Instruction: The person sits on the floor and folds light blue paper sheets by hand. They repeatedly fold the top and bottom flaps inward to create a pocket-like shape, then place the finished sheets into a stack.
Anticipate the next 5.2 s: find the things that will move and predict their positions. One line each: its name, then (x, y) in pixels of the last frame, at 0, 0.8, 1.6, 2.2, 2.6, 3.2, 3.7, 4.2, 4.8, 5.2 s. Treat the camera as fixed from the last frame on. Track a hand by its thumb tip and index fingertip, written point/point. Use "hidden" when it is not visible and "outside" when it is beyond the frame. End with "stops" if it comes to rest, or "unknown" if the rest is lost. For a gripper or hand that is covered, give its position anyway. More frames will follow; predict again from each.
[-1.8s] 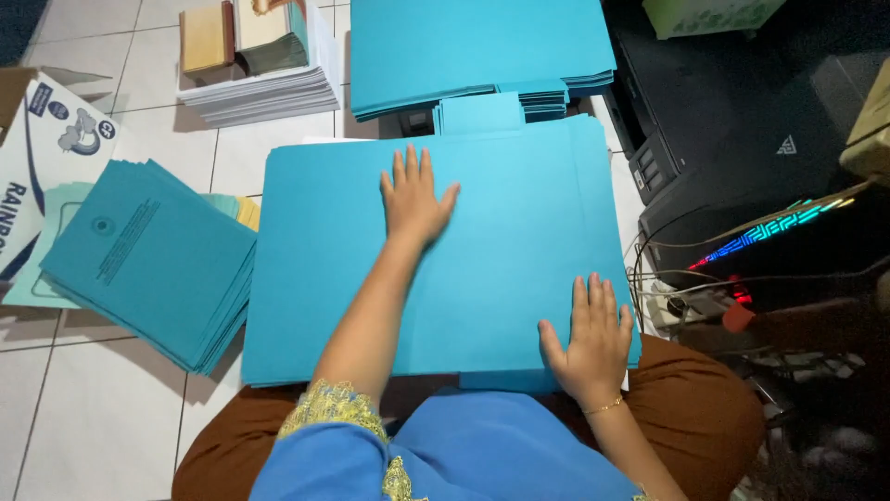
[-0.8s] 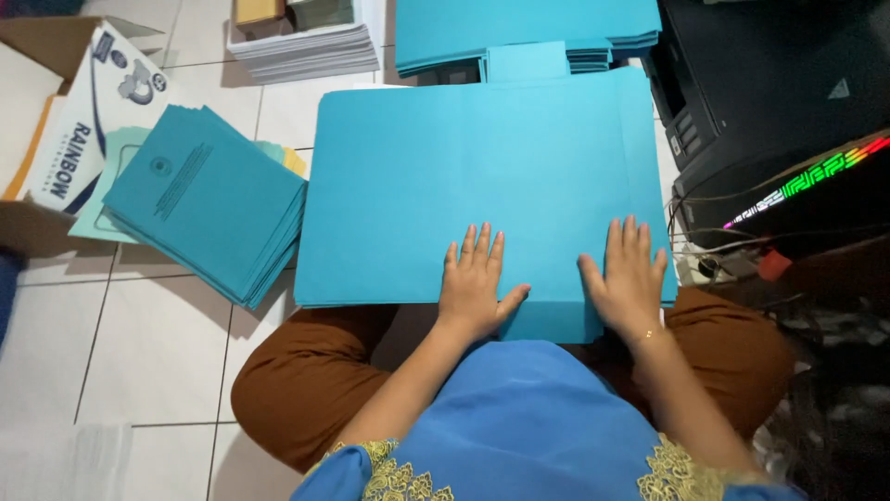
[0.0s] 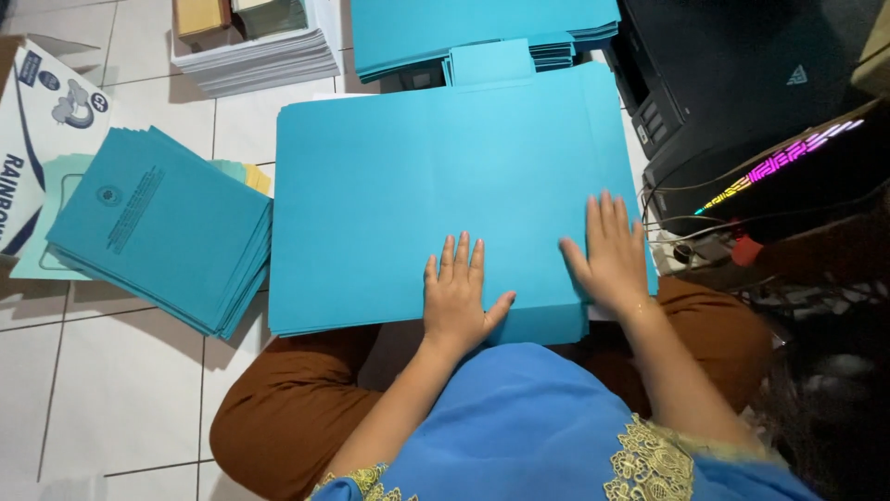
left hand: (514, 295)/(481, 243) (481, 251)/(455, 206) (508, 273)/(476, 231) (520, 297)/(525, 251) (519, 298)/(524, 252) (520, 292)/(515, 244) (477, 209)/(446, 170) (478, 175)/(442, 142) (523, 290)/(514, 242) (523, 291)/(515, 244)
right hand: (561, 242)/(591, 202) (572, 258)/(605, 218) (562, 255)/(599, 222) (548, 202)/(583, 167) (538, 111)/(566, 84) (539, 262)/(559, 228) (570, 258)/(600, 218) (572, 258)/(602, 218) (535, 270)/(550, 232) (533, 111)/(568, 78)

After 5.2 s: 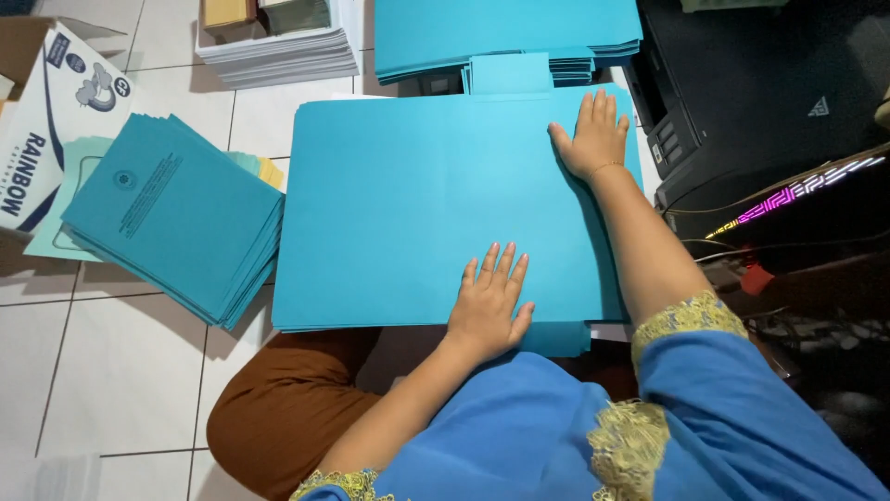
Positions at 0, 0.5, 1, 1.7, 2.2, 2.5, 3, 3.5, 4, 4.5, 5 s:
light blue printed paper folder: (170, 216) (170, 216) (170, 216) (170, 216) (151, 223) (146, 223) (71, 203) (436, 112) (534, 211) (542, 209) (488, 214)
left hand: (531, 305)/(525, 257) (533, 303)/(511, 251) (525, 301)/(524, 260) (223, 282)/(194, 290) (210, 291)/(187, 307) (195, 298)/(176, 310) (119, 308)/(84, 300) (369, 303)/(351, 263) (480, 328)/(444, 290) (476, 327)/(443, 295) (432, 303)/(431, 333)
right hand: (552, 124)/(589, 94) (585, 267)/(622, 232) (526, 286)/(530, 248) (297, 221)/(282, 196) (261, 233)/(262, 191) (246, 247)/(249, 206) (213, 228)/(190, 186) (586, 242)/(589, 203) (627, 303)/(635, 272) (599, 291)/(628, 274) (583, 319)/(636, 270)

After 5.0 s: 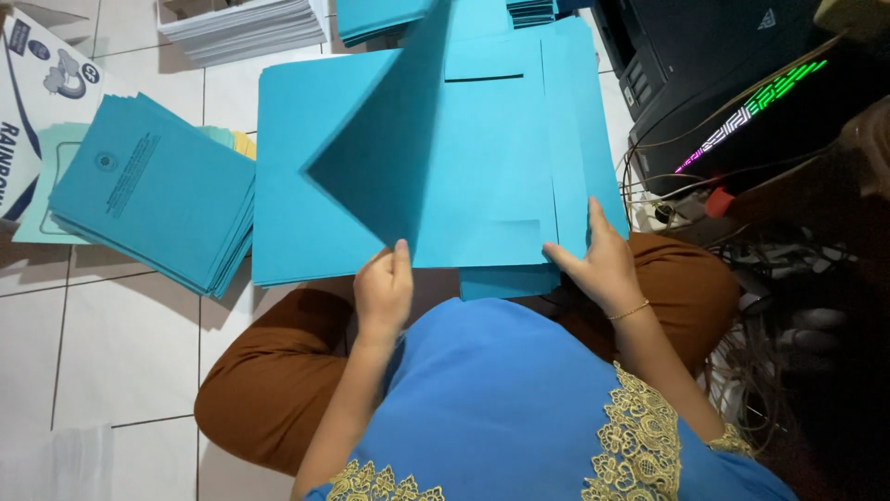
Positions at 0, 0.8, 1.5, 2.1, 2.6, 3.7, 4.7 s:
left hand: (401, 247)/(405, 277) (421, 214)/(420, 218) (467, 160)/(426, 122) (467, 158)/(426, 120) (468, 158)/(426, 121) (453, 218)/(436, 176) (459, 248)/(427, 189)
right hand: (544, 251)/(593, 202) (612, 218)/(621, 186) (529, 99)/(563, 64) (557, 229)/(584, 193) (527, 55)/(562, 32) (545, 186)/(575, 154) (523, 204)/(571, 153)

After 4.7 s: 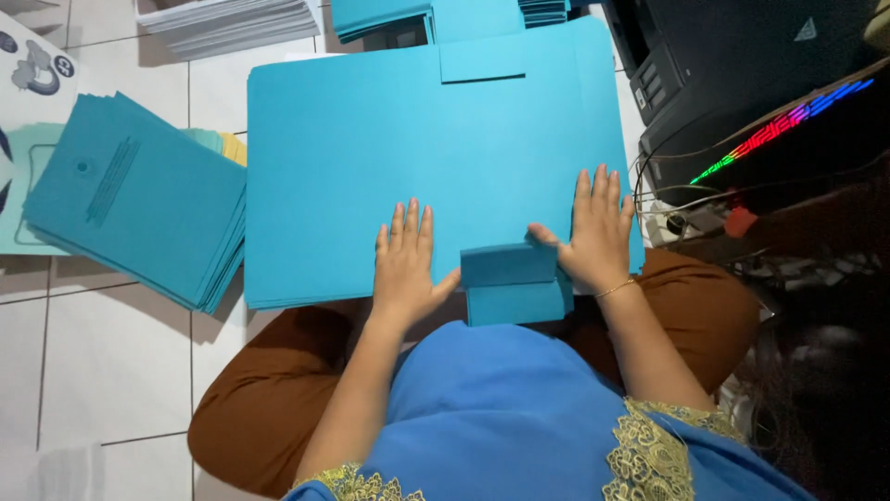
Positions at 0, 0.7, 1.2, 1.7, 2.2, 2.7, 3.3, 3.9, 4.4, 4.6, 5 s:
left hand: (462, 273)/(428, 210) (475, 311)/(429, 210) (458, 309)/(429, 211) (463, 311)/(429, 212) (466, 315)/(428, 212) (521, 188)/(489, 132) (530, 65)/(501, 22) (440, 43)/(430, 18) (569, 70)/(553, 32) (525, 82)/(528, 37) (444, 42)/(401, 37)
right hand: (531, 228)/(583, 173) (505, 305)/(530, 227) (466, 315)/(442, 248) (506, 287)/(532, 226) (524, 251)/(547, 208) (541, 255)/(570, 207) stops

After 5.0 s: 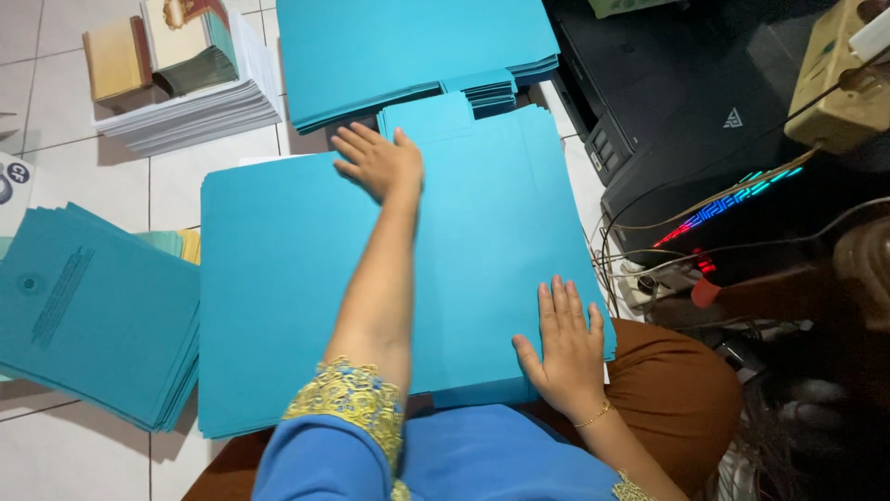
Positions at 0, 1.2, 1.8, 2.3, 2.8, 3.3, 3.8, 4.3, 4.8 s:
left hand: (398, 132)/(356, 129) (458, 146)/(445, 111) (440, 329)/(404, 290) stops
right hand: (515, 338)/(540, 287) (514, 335)/(538, 285) (513, 328)/(539, 281) (490, 338)/(512, 292) (484, 150)/(510, 113) (520, 315)/(549, 275) (509, 313)/(529, 270) (485, 151)/(505, 115) (513, 330)/(544, 287)

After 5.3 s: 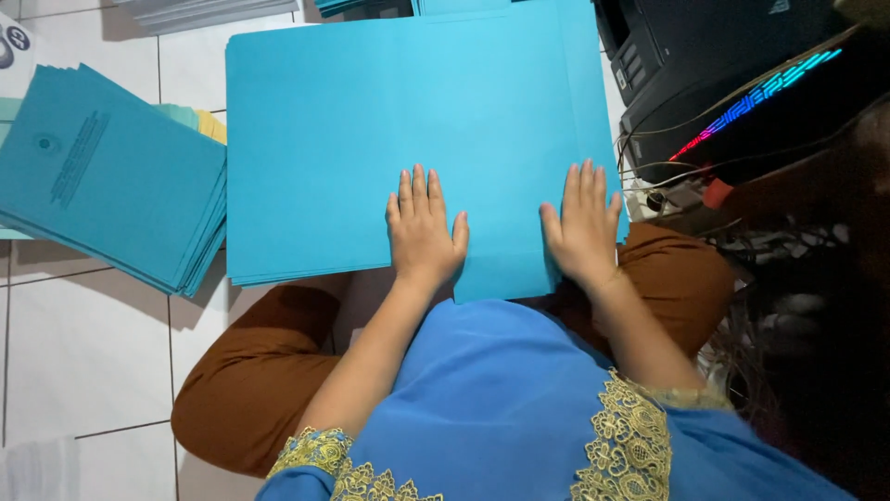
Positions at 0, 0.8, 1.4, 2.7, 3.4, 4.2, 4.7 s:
left hand: (463, 215)/(433, 174) (465, 216)/(434, 174) (464, 218)/(427, 176) (504, 247)/(508, 199) (435, 102)/(393, 76) (391, 224)/(363, 183) (148, 257)/(125, 268)
right hand: (543, 206)/(571, 168) (560, 198)/(586, 159) (534, 194)/(566, 149) (531, 192)/(567, 148) (531, 196)/(565, 152) (536, 191)/(563, 150) (241, 166)/(219, 135)

